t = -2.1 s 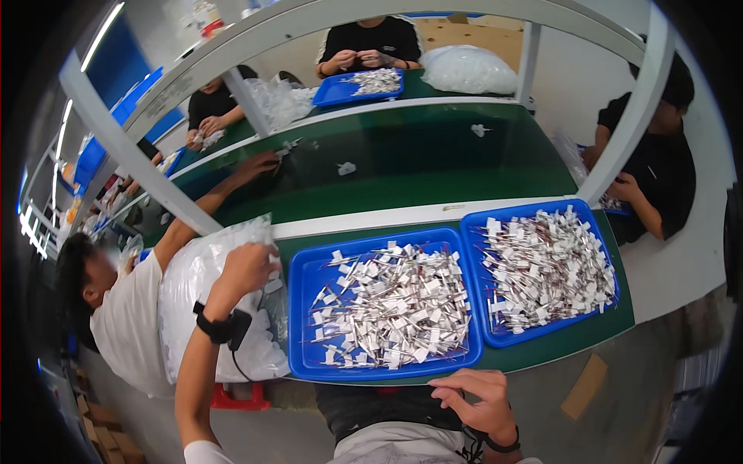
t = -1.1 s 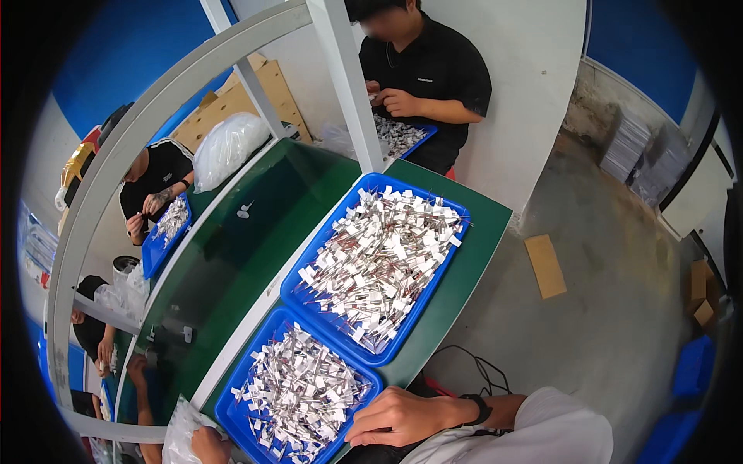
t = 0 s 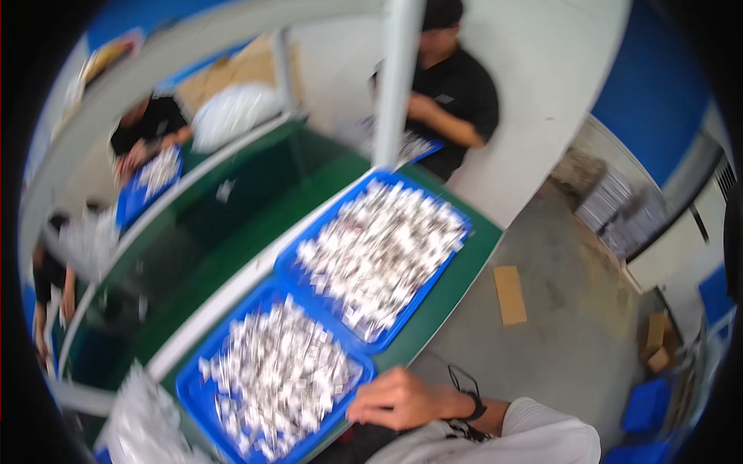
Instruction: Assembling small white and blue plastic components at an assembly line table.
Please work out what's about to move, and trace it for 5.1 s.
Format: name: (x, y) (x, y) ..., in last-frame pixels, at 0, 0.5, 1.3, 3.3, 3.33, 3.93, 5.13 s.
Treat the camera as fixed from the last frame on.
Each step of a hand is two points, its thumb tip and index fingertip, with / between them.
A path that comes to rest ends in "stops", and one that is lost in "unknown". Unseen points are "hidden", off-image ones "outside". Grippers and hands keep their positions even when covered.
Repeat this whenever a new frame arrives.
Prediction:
translucent white plastic housing: hidden (354, 462) (344, 452) (328, 440) (328, 440) (361, 426) (344, 460)
wired metal pin with white tab: hidden hidden (335, 337) (356, 433) (356, 433) (376, 417) (355, 452)
left hand: outside outside outside/(288, 463) outside/(267, 445) (265, 463)/(267, 444) (297, 457)/(276, 441) (307, 463)/(289, 454)
right hand: (358, 419)/(356, 415) (281, 379)/(283, 375) (257, 384)/(258, 379) (311, 455)/(301, 449) (311, 454)/(301, 448) (314, 452)/(302, 442) (321, 455)/(307, 454)

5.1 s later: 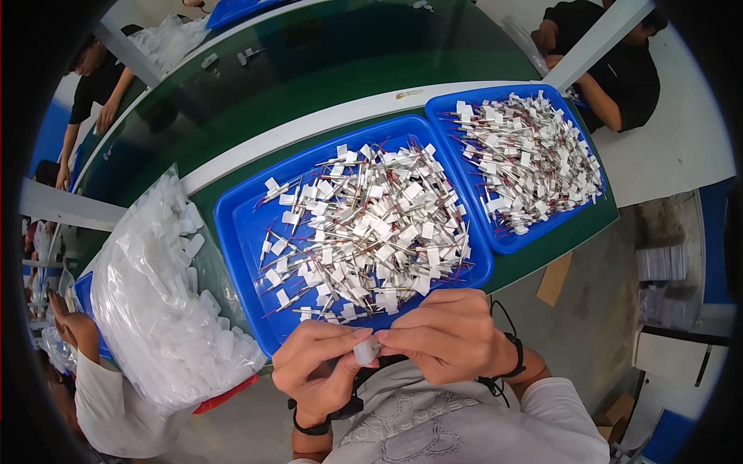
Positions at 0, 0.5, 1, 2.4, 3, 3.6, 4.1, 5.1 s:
translucent white plastic housing: (366, 350) (366, 352) (253, 161) (208, 134) (208, 134) (208, 134) hidden hidden
wired metal pin with white tab: (381, 346) (375, 344) (266, 147) (208, 127) (208, 127) (208, 127) (208, 127) hidden
translucent white plastic housing: hidden hidden hidden hidden (185, 273) (273, 387) (279, 371) (291, 336)
wired metal pin with white tab: hidden hidden hidden hidden hidden hidden (304, 245) (382, 323)
left hand: (372, 347)/(360, 329) (374, 349)/(365, 336) (225, 231)/(195, 195) (213, 313)/(204, 296) (192, 282)/(182, 259) (276, 387)/(269, 372) (253, 358)/(274, 361) (274, 336)/(301, 305)
right hand: (396, 343)/(388, 337) (404, 348)/(398, 348) (449, 305)/(447, 283) (464, 291)/(456, 285) (420, 283)/(420, 272) (320, 253)/(316, 242) (311, 252)/(318, 237) (387, 320)/(386, 306)

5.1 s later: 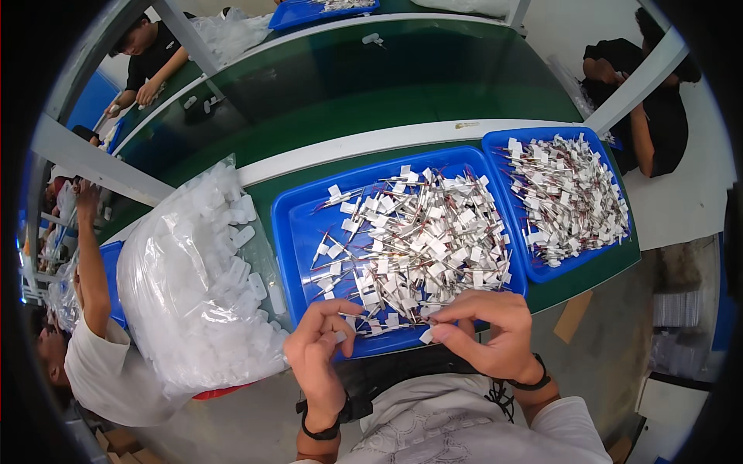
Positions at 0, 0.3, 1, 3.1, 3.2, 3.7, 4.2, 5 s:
translucent white plastic housing: (340, 335) (335, 324) (348, 331) (404, 324) (415, 327) (427, 334) (425, 338) (246, 89)
wired metal pin with white tab: (428, 332) (444, 327) (420, 340) (418, 324) (431, 319) (445, 333) (434, 338) (236, 96)
left hand: (325, 333)/(352, 307) (336, 325)/(334, 292) (379, 344)/(343, 301) (420, 349)/(400, 311) (435, 355)/(415, 316) (434, 342)/(426, 311) (418, 344)/(409, 319) (308, 236)/(298, 220)
right hand: (434, 330)/(435, 317) (450, 321)/(452, 312) (433, 334)/(432, 321) (427, 335)/(426, 321) (432, 334)/(433, 321) (443, 338)/(447, 323) (439, 341)/(438, 334) (466, 321)/(465, 304)

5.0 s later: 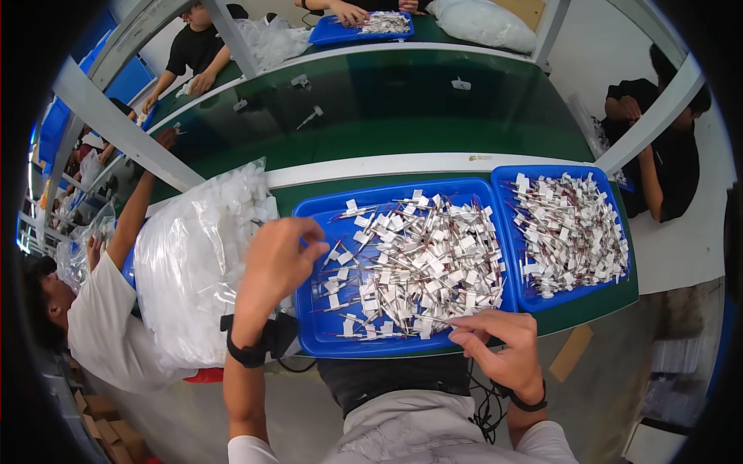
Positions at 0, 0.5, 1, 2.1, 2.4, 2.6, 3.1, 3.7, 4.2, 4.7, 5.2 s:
translucent white plastic housing: hidden hidden hidden (275, 281) (296, 297) (362, 324) (372, 319) stops
wired metal pin with white tab: hidden hidden (443, 349) (436, 328) (434, 328) (432, 330) (417, 346) (414, 346) (415, 346) (420, 337) (412, 327)
left hand: (320, 242)/(314, 227) (323, 256)/(317, 248) (431, 354)/(442, 333) (273, 291)/(265, 280) (304, 301)/(295, 290) (372, 331)/(368, 308) (389, 321)/(395, 314) (411, 339)/(409, 318) (379, 323)/(392, 284) (385, 343)/(368, 300) (383, 338)/(370, 298)
right hand: (453, 337)/(454, 321) (449, 342)/(449, 330) (438, 343)/(435, 326) (449, 332)/(445, 321) (446, 333)/(443, 319) (444, 333)/(441, 319) (427, 350)/(418, 337) (428, 349)/(414, 339) (428, 345)/(417, 337) (429, 340)/(431, 328) (424, 334)/(428, 321)

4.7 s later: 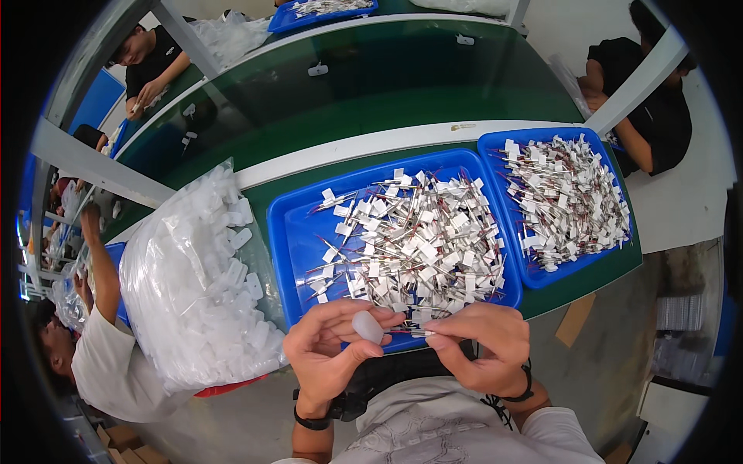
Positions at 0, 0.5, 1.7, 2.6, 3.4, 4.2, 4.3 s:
translucent white plastic housing: (367, 327) (375, 321) (388, 323) (420, 364) (380, 357) (400, 349) (360, 323)
wired metal pin with white tab: (420, 333) (414, 322) (409, 329) (421, 344) (396, 355) (412, 348) (378, 329)
left hand: (381, 346)/(358, 298) (379, 339)/(360, 295) (395, 338)/(378, 303) (431, 369)/(419, 346) (404, 357)/(392, 335) (402, 356)/(391, 340) (373, 323)/(354, 300)
right hand: (431, 334)/(431, 322) (424, 329)/(426, 315) (419, 334)/(419, 324) (426, 341)/(429, 334) (420, 352)/(418, 346) (421, 355)/(421, 349) (452, 336)/(454, 303)

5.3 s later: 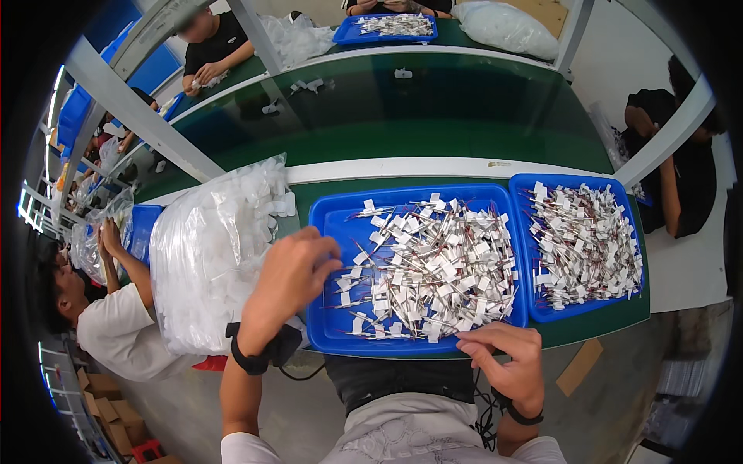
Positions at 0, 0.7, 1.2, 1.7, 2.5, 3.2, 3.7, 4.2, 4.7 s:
wired metal pin with white tab: hidden (340, 254) (428, 340) (441, 337) (433, 350) (439, 349) (435, 351) (449, 337) (436, 343)
translucent white plastic housing: hidden hidden hidden hidden hidden hidden hidden (366, 305) (393, 321)
left hand: (326, 262)/(330, 250) (328, 262)/(328, 254) (407, 337)/(421, 325) (402, 332)/(409, 325) (412, 351)/(430, 327) (415, 353)/(424, 335) (409, 352)/(410, 340) (368, 313)/(371, 290) (386, 329)/(392, 300)
right hand: (465, 346)/(464, 335) (466, 346)/(464, 337) (435, 338)/(436, 319) (454, 334)/(447, 321) (440, 343)/(434, 335) (445, 342)/(439, 333) (439, 344)/(433, 336) (456, 332)/(452, 324) (442, 343)/(442, 331)

